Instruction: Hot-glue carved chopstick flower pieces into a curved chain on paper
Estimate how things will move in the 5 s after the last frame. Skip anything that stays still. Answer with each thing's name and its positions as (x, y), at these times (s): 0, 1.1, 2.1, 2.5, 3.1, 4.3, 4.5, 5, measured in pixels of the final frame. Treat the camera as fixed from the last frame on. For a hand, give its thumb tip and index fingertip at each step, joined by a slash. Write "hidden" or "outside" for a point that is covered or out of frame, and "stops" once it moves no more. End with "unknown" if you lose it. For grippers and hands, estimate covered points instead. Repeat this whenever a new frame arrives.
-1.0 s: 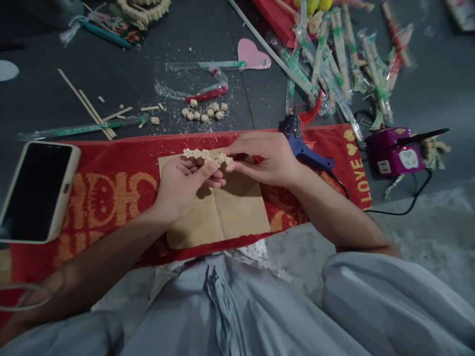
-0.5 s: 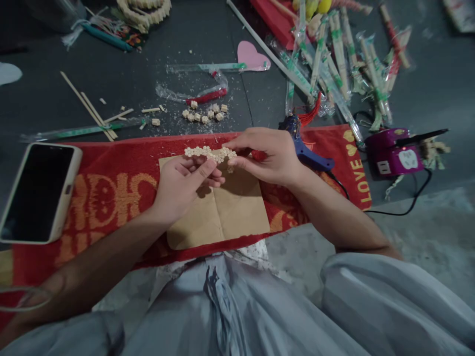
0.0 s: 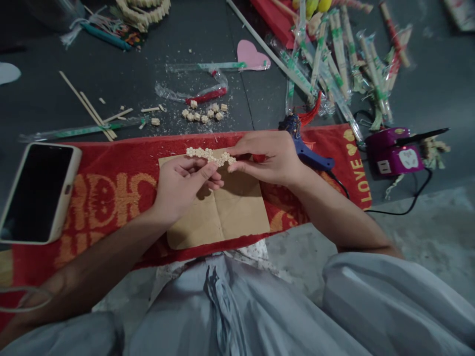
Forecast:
chain of carved wooden flower pieces: (211, 156) (212, 159) (212, 157) (216, 161) (218, 163) stops
left hand: (228, 162)/(211, 172) (230, 162)/(210, 173) (234, 164)/(218, 170) (234, 168)/(222, 170) (231, 171)/(220, 172) (215, 166)/(213, 160) stops
right hand: (224, 175)/(219, 160) (225, 177)/(217, 163) (219, 167)/(219, 149) (224, 169)/(220, 151) (221, 173)/(216, 158) (221, 173)/(225, 154) stops

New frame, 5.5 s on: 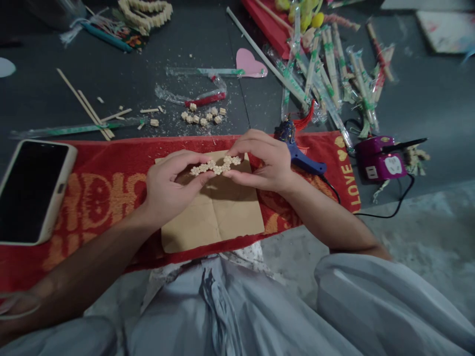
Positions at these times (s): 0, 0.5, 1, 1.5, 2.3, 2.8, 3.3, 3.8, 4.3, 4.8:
chain of carved wooden flower pieces: (215, 167) (216, 167) (215, 165) (209, 160) (205, 167) (203, 173) (203, 173) (204, 173) stops
left hand: (216, 169)/(212, 164) (218, 168)/(212, 166) (214, 170)/(210, 165) (209, 163)/(205, 158) (203, 167)/(202, 161) (213, 177)/(208, 167) (209, 176)/(214, 167) (214, 176)/(219, 172) (213, 176)/(219, 170) (212, 173)/(214, 167)
right hand: (222, 178)/(223, 159) (222, 178)/(225, 161) (221, 175)/(223, 155) (227, 168)/(218, 150) (220, 165)/(216, 163) (218, 164)/(212, 166) (218, 166)/(211, 166) (214, 167)/(209, 160) (239, 149)/(232, 151) (286, 165)/(292, 145)

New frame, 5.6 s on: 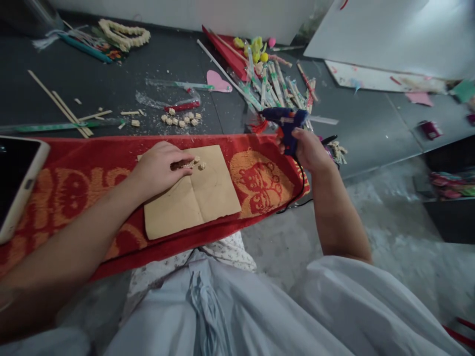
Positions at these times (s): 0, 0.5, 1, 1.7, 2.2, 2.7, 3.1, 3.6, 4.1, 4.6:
blue hot glue gun: (288, 121) (276, 127) (240, 153) (239, 158) stops
right hand: (286, 130)/(283, 140) (268, 144)/(273, 156) (233, 167)/(243, 181) (233, 173)/(230, 176) stops

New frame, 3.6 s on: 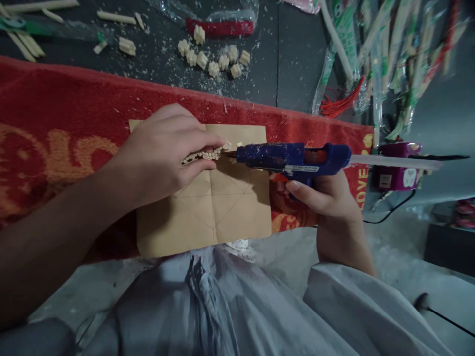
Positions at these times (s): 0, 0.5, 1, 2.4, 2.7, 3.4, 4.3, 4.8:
blue hot glue gun: (295, 160) (295, 160) (296, 158) (295, 158) (295, 157) (294, 159) (298, 162) (333, 164)

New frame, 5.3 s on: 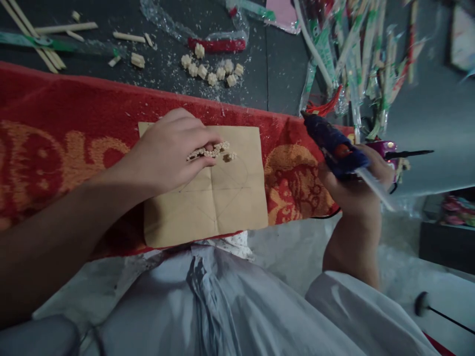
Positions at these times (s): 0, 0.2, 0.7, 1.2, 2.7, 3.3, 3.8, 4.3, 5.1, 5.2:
blue hot glue gun: (335, 150) (329, 150) (311, 150) (315, 147) stops
left hand: (214, 149)/(220, 143) (212, 152)/(222, 148) (214, 155)/(215, 139) (202, 152)/(198, 153) (207, 149)/(201, 152) (208, 150)/(201, 150) (209, 150)/(200, 150) (207, 149)/(202, 150) (206, 148)/(201, 147) (209, 147)/(204, 143)
right hand: (310, 167)/(324, 163) (313, 165)/(325, 153) (296, 165)/(297, 159) (219, 151)/(215, 141) (219, 146)/(216, 148) (224, 148)/(218, 149) (225, 151)/(217, 152) (217, 151)/(216, 152) (219, 145)/(217, 142) (216, 145)/(215, 137)

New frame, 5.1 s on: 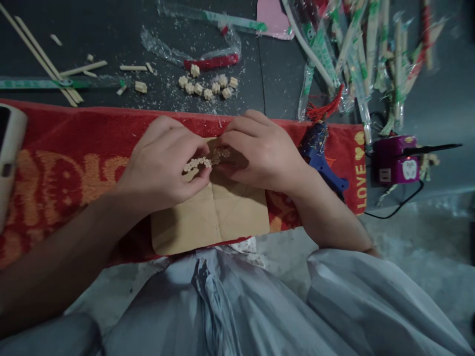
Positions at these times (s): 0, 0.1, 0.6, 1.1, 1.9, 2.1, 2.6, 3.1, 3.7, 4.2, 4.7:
chain of carved wooden flower pieces: (205, 161) (206, 160) (207, 156) (206, 154) (206, 152) (206, 150) (199, 143) (179, 112) (195, 131) (201, 147) (204, 152)
left hand: (205, 160)/(202, 158) (207, 159)/(203, 155) (197, 161)/(205, 136) (200, 155)/(200, 144) (203, 165)/(200, 145) (201, 160)/(201, 138) (202, 147)/(183, 125) (181, 134)/(169, 120) (194, 140)/(169, 103) (204, 161)/(186, 138) (211, 169)/(194, 147)
right hand: (218, 156)/(217, 152) (215, 156)/(214, 148) (219, 150)/(211, 146) (217, 150)/(210, 144) (218, 151)/(216, 143) (218, 156)/(216, 142) (216, 162)/(204, 128) (221, 154)/(208, 112) (250, 125)/(218, 118) (213, 168)/(209, 134) (213, 166)/(206, 137)

